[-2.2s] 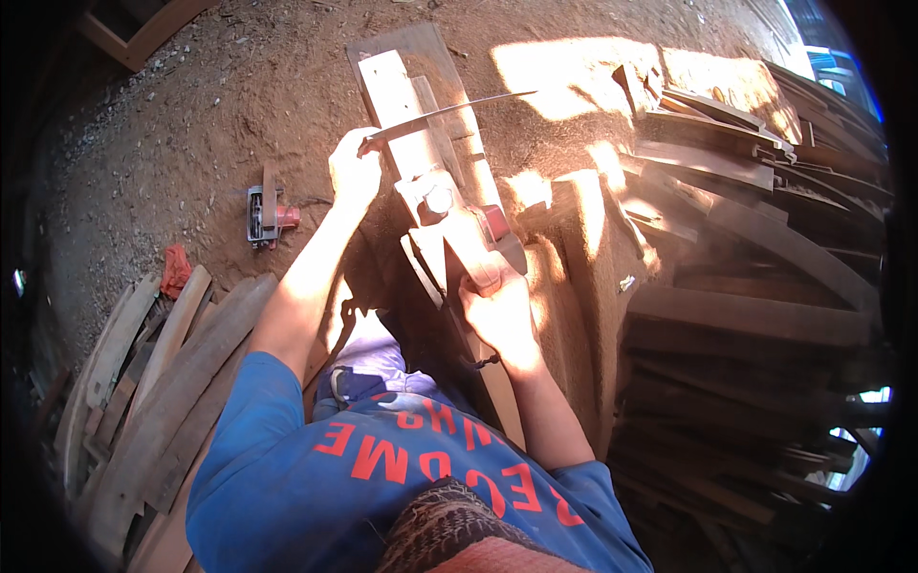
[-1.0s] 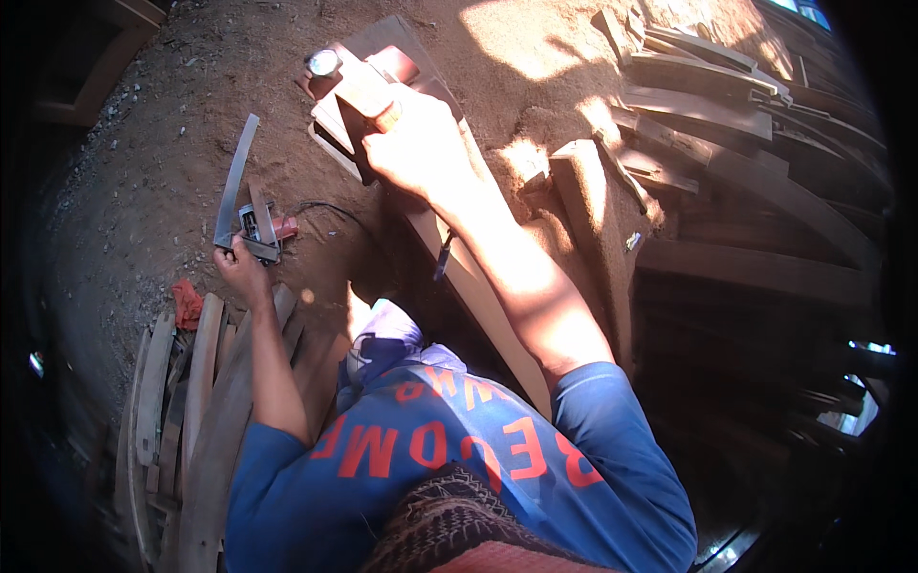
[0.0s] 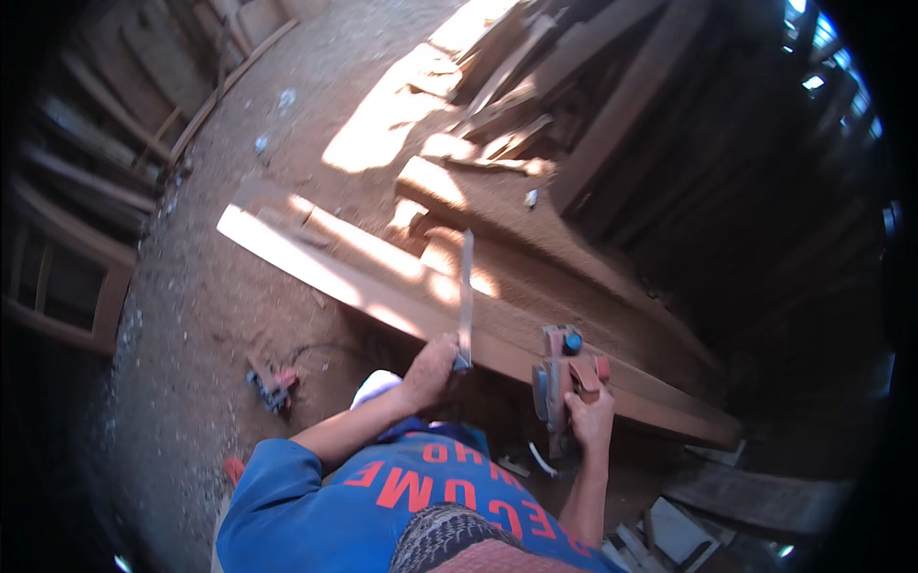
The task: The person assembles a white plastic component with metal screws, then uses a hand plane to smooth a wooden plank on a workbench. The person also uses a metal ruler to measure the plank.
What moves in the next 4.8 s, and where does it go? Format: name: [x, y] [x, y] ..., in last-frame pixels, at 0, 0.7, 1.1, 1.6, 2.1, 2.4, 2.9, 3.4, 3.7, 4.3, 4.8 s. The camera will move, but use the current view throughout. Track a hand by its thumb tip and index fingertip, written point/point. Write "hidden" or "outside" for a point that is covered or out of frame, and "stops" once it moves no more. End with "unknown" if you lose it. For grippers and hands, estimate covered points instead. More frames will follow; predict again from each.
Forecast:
orange electric hand planer: [565, 384] [606, 485] [625, 483] [624, 490] [649, 510] [671, 512] [708, 491] [690, 503] [652, 504] [658, 505] [686, 503]
metal try square ruler: [466, 304] [526, 299] [515, 275] [608, 288] [646, 318] [636, 325] [723, 345] [752, 408] [758, 402] [759, 398] [752, 408]
left hand: [462, 366]/[459, 351] [508, 330]/[510, 316] [511, 304]/[506, 285] [596, 327]/[595, 305] [613, 365]/[631, 333] [603, 369]/[622, 342] [711, 370]/[712, 355] [743, 424]/[742, 411] [748, 415]/[748, 402] [746, 414]/[748, 404] [740, 432]/[740, 424]
right hand: [569, 395]/[576, 382] [622, 497]/[627, 494] [644, 489]/[654, 483] [650, 489]/[654, 490] [654, 515]/[654, 518] [677, 515]/[677, 517] [719, 495]/[717, 497] [681, 498]/[680, 499] [645, 499]/[644, 501] [644, 503]/[642, 505] [713, 468]/[708, 465]

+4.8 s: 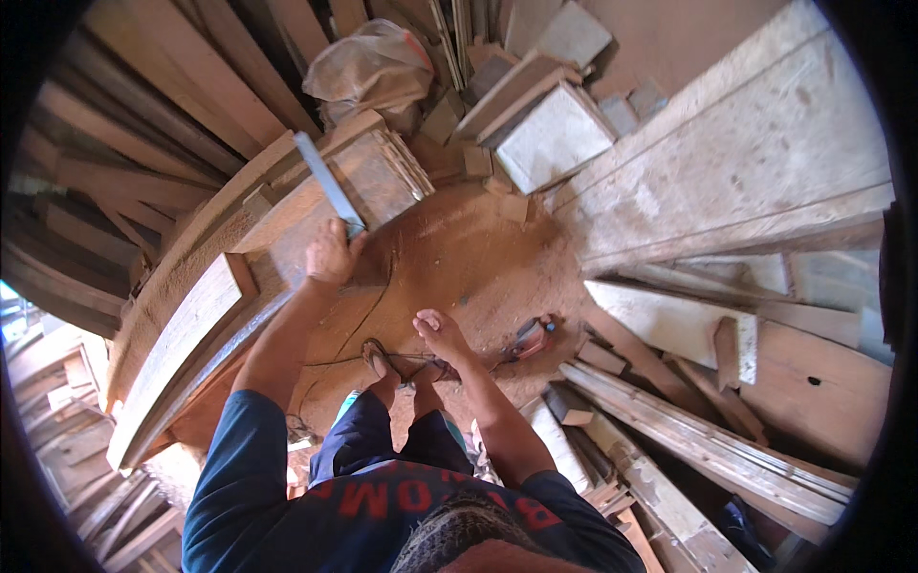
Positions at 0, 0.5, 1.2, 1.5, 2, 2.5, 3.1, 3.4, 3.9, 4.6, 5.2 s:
metal try square ruler: [330, 186] [391, 282] [447, 151] [429, 146] [374, 131] hidden hidden hidden hidden hidden hidden
dark pencil: hidden hidden hidden hidden hidden hidden hidden [105, 393] [132, 400] [139, 396] [141, 362]
left hand: [365, 240]/[344, 234] [381, 382]/[371, 356] [309, 457]/[303, 458] [357, 451]/[359, 453] [368, 451]/[372, 454] [353, 481]/[358, 482] [313, 480]/[319, 481] [276, 488]/[278, 486] [252, 493]/[254, 493] [240, 488]/[246, 488] [230, 488]/[238, 489]
right hand: [418, 320]/[418, 315] [398, 336]/[398, 332] [469, 181]/[475, 172] [455, 176]/[460, 170] [353, 155]/[355, 146] unknown

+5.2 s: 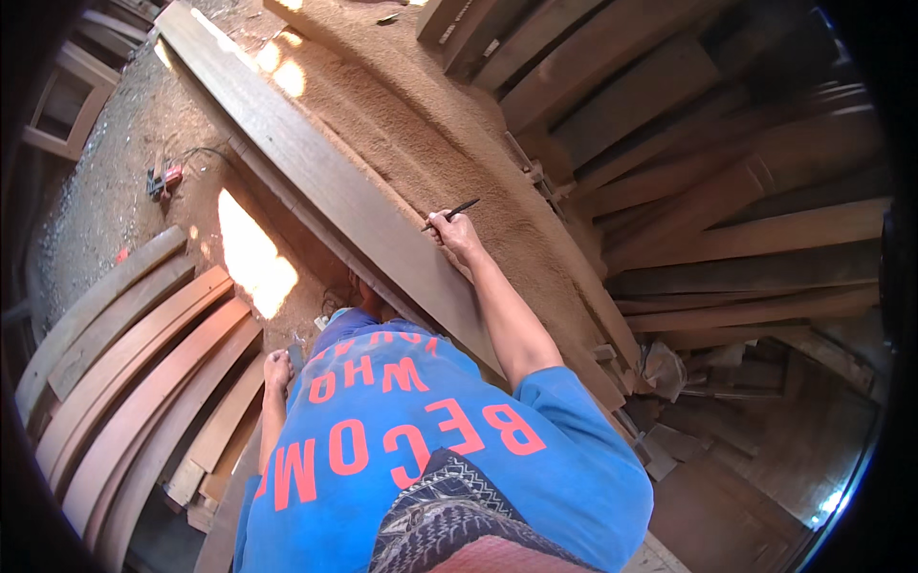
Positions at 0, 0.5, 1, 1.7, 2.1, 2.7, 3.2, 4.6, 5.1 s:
wooden marking gauge: [534, 175] [534, 175] [534, 175] [546, 153] [495, 167] [400, 284] [407, 403] [610, 403] [602, 403]
left hand: [286, 351]/[286, 353] [273, 309]/[270, 309] [277, 312]/[275, 310] [289, 329]/[282, 329] [351, 221]/[355, 210] [373, 361]/[382, 351] [400, 447]/[403, 440] [550, 427]/[535, 410] [550, 414]/[527, 392]
right hand: [429, 210]/[428, 224] [817, 383]/[815, 293] [821, 261]/[817, 229] [556, 162]/[563, 166] [474, 187]/[474, 165] [417, 309]/[403, 270] [429, 413]/[408, 396] [610, 410]/[611, 395] [589, 422]/[600, 394]

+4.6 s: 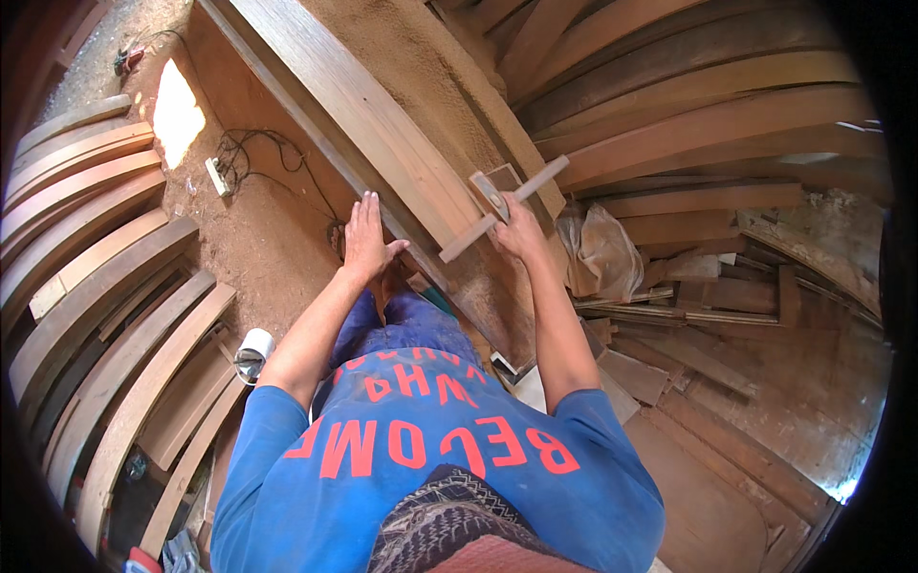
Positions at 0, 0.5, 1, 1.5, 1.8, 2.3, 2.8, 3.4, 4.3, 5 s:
wooden marking gauge: [496, 203] [478, 197] [461, 185] [423, 140] [488, 215] [367, 70] [379, 74] [372, 59] [300, 2] outside
left hand: [403, 245]/[371, 195] [397, 211]/[355, 156] [398, 214]/[353, 158] [385, 208]/[353, 158] [338, 180]/[328, 133] [331, 189]/[336, 145] [290, 128]/[291, 83] [258, 81]/[268, 49] [198, 24]/[211, 2] [189, 4]/outside
right hand: [502, 223]/[500, 195] [459, 227]/[479, 188] [448, 216]/[468, 177] [411, 172]/[437, 139] [470, 242]/[488, 205] [342, 90]/[376, 58] [344, 84]/[375, 60] [339, 73]/[376, 48] [264, 1]/outside outside

